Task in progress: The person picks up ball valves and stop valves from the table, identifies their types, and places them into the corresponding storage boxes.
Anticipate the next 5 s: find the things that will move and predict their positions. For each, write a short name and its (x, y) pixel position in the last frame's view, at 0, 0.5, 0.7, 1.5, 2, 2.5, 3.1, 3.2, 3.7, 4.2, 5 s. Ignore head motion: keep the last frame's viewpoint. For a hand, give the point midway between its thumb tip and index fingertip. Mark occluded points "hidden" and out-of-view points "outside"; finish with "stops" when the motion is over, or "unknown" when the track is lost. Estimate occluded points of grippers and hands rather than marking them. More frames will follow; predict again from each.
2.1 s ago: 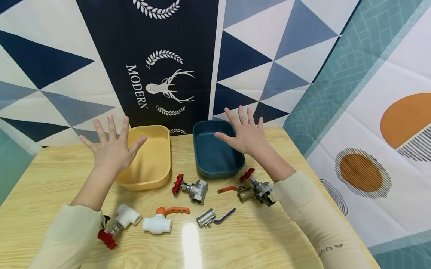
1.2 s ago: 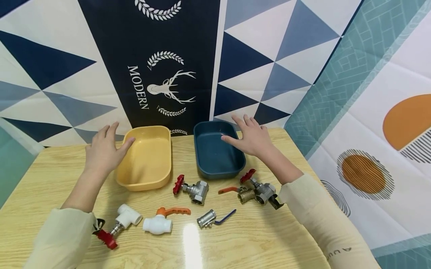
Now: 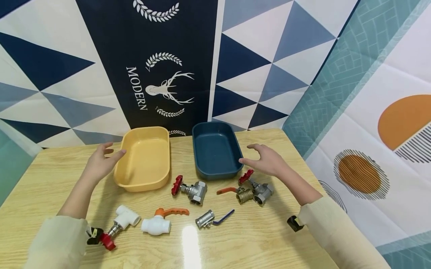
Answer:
left hand: (124, 145) (123, 149) (122, 152) (125, 157) (127, 159) stops
right hand: (251, 153) (260, 167) (261, 172) (259, 184) (258, 186) (259, 188) (258, 189) (258, 190) (259, 189) (260, 188) (264, 183)

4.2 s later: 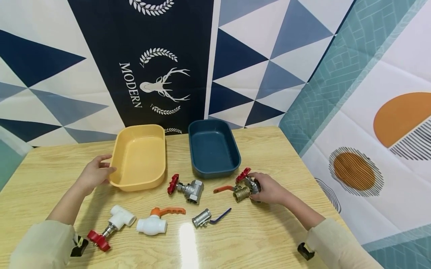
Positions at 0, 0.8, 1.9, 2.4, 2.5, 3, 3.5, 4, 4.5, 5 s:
metal stop valve with red handwheel: (251, 183) (254, 179) (256, 173) (256, 170) (255, 170) (254, 168) (250, 165) (244, 163) (237, 160) (230, 157)
right hand: (256, 186) (260, 181) (262, 174) (260, 172) (259, 172) (259, 170) (255, 167) (249, 165) (242, 162) (235, 160)

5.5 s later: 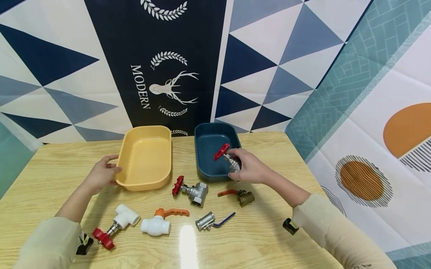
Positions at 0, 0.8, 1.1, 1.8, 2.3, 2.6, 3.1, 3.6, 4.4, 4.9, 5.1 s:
metal stop valve with red handwheel: (230, 161) (223, 157) (220, 156) (213, 154) (209, 153) (207, 152) (203, 151) (198, 149) (193, 146) (188, 146) (186, 145)
right hand: (234, 163) (228, 160) (225, 160) (217, 156) (214, 156) (212, 155) (208, 153) (202, 152) (197, 149) (193, 148) (191, 147)

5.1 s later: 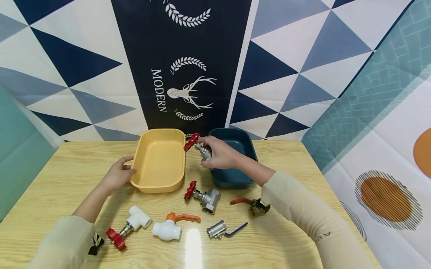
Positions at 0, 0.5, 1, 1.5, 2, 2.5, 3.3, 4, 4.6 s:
metal stop valve with red handwheel: (201, 150) (196, 149) (193, 147) (189, 146) (185, 144) (182, 143) (176, 143) (172, 144) (168, 144)
right hand: (206, 152) (201, 151) (197, 150) (193, 148) (190, 146) (187, 145) (180, 145) (176, 146) (173, 146)

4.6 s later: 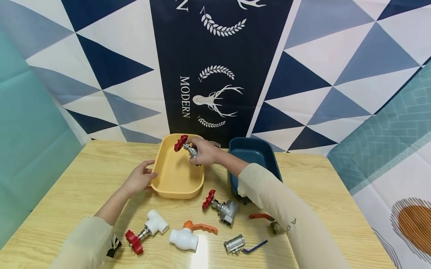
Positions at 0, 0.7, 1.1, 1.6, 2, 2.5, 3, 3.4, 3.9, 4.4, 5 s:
metal stop valve with red handwheel: (190, 149) (187, 150) (185, 149) (183, 150) stops

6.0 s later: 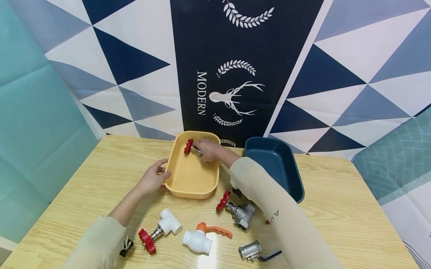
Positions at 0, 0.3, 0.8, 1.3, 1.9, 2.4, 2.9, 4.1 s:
right hand: (204, 152) (204, 151) (205, 151) (204, 149) (208, 145) (214, 145) (219, 146) (230, 158)

